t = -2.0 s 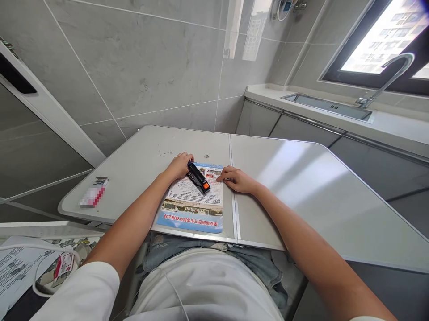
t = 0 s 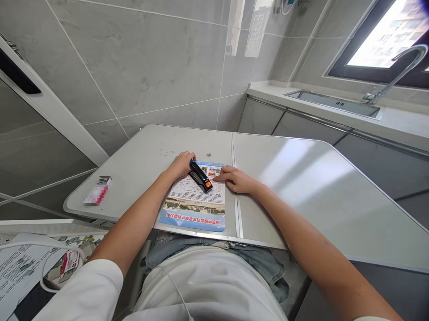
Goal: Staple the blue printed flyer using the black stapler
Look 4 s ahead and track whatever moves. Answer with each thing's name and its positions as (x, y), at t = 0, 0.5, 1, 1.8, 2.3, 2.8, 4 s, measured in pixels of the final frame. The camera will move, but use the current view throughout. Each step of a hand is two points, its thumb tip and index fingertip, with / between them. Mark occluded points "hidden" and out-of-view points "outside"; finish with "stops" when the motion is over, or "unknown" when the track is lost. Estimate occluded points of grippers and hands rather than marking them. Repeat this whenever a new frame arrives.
right hand: (228, 181)/(212, 181) (228, 181)/(213, 181) (226, 181)/(210, 180) (225, 182)/(209, 184) (233, 171)/(226, 172) (233, 171)/(226, 172) (217, 195)/(219, 192)

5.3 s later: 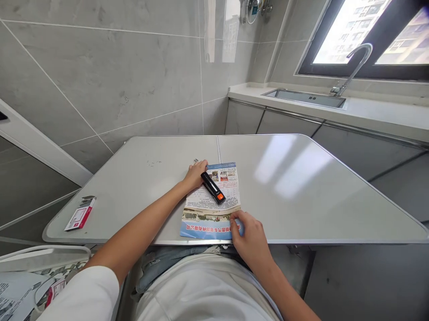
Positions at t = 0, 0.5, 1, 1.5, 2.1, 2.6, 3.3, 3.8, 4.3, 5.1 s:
black stapler: (212, 187) (226, 187) (220, 183) (220, 185) (220, 184) (219, 179) (225, 177) (222, 192) stops
blue printed flyer: (212, 202) (228, 204) (222, 204) stops
left hand: (206, 169)/(207, 170) (209, 170)/(210, 168) (208, 192)/(208, 183) (207, 191)/(205, 187) (208, 192)/(205, 186) (204, 183)/(206, 173) (199, 171)/(200, 172) (195, 169)/(197, 174) (200, 176)/(206, 179) (193, 167)/(197, 175)
right hand: (234, 222)/(230, 222) (251, 211)/(247, 212) (225, 191)/(221, 182) (233, 184)/(233, 186) (224, 188)/(222, 179) (229, 186)/(219, 183) (229, 183)/(224, 176) (222, 197)/(222, 187) (214, 182)/(213, 179) (241, 156)/(243, 159)

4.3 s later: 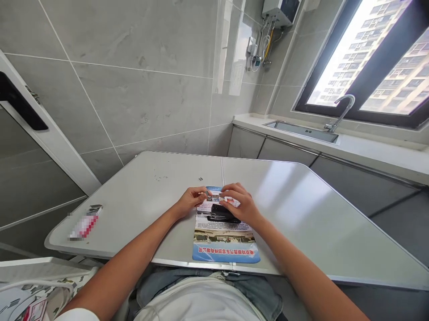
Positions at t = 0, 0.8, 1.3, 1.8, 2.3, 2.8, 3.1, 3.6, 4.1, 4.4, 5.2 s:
black stapler: (224, 214) (224, 214) (224, 214) (224, 214) (224, 214) (222, 212) (222, 209) (224, 197) stops
left hand: (208, 194)/(211, 198) (201, 185)/(203, 193) (200, 183)/(201, 185) (193, 188)/(200, 187) (199, 185)/(200, 186) (203, 186)/(201, 189) (204, 189)/(204, 186) (206, 192)/(206, 190) (205, 190)/(206, 191) (206, 193)/(206, 191) (209, 200)/(210, 197)
right hand: (220, 201)/(219, 198) (245, 179)/(246, 181) (245, 182)/(245, 183) (245, 182)/(247, 186) (234, 193)/(237, 196) (224, 225)/(218, 209) (224, 215)/(218, 205) (225, 202)/(221, 193) stops

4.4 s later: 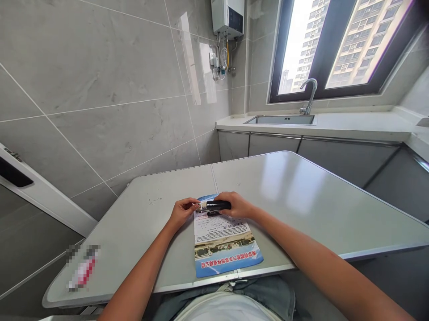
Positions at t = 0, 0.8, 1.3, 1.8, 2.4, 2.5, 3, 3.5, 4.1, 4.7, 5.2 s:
black stapler: (218, 207) (218, 208) (218, 208) (220, 205) (223, 203) (221, 206) (217, 213) (214, 214) (242, 184) (252, 198) (251, 201)
left hand: (200, 205)/(200, 203) (204, 212)/(205, 208) (204, 215)/(205, 209) (204, 213)/(205, 210) (204, 211)/(203, 205) (206, 213)/(205, 206) (209, 219)/(207, 211) (208, 216)/(206, 212) (211, 220)/(213, 213) (212, 221)/(213, 216) (213, 222)/(215, 218)
right hand: (220, 212)/(213, 203) (221, 213)/(213, 203) (221, 213)/(213, 204) (222, 210)/(215, 200) (223, 209)/(218, 200) (222, 211)/(217, 201) (219, 219)/(212, 210) (216, 218)/(208, 211) (241, 187)/(240, 180) (253, 204)/(245, 199) (244, 203)/(238, 201)

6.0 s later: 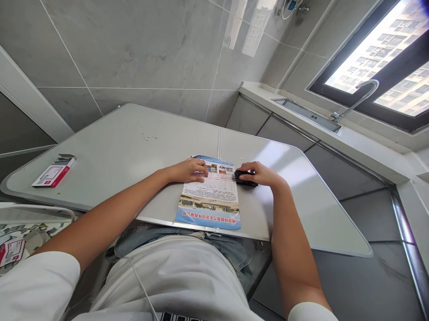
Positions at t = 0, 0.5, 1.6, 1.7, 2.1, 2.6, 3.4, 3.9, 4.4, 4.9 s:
black stapler: (245, 177) (245, 180) (248, 168) (245, 167) (226, 165) (228, 179) (250, 179) stops
blue printed flyer: (210, 193) (210, 193) (210, 193) (210, 193) (210, 193) (223, 195) (245, 195) stops
left hand: (204, 181)/(207, 179) (204, 182)/(207, 180) (203, 180)/(205, 178) (203, 180)/(205, 178) (204, 178)/(203, 175) (196, 160)/(196, 162) (197, 167)/(197, 171) stops
right hand: (239, 177)/(234, 175) (238, 177)/(236, 178) (244, 172)/(247, 171) (242, 171)/(245, 169) (223, 165)/(227, 165) (231, 185)/(223, 174) (248, 179)/(243, 168) (266, 164)/(261, 165) stops

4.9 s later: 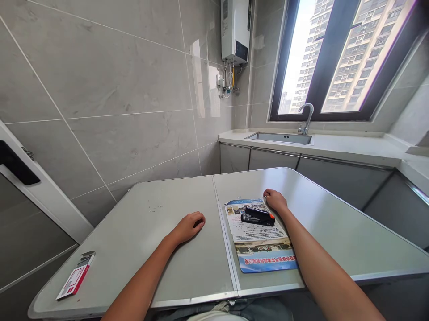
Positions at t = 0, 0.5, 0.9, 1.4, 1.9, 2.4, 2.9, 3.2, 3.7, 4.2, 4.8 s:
blue printed flyer: (258, 235) (258, 235) (258, 235) (258, 235) (258, 235) (258, 235) (258, 235) (258, 235) (258, 235) (262, 238) (256, 245)
left hand: (202, 223)/(204, 226) (203, 223)/(204, 226) (203, 223)/(204, 226) (202, 223)/(204, 226) (202, 223)/(204, 227) (202, 223)/(204, 227) (203, 223)/(204, 227) (202, 222)/(205, 226) (207, 212)/(209, 214) (235, 200)/(241, 198) (214, 193)/(215, 195)
right hand: (267, 196)/(263, 196) (267, 196)/(263, 196) (267, 195)/(263, 196) (266, 195)/(263, 196) (266, 195)/(263, 197) (266, 195)/(263, 197) (267, 196)/(263, 196) (266, 196)/(263, 197) (260, 215)/(263, 209) (259, 219)/(254, 208) (253, 225)/(247, 214)

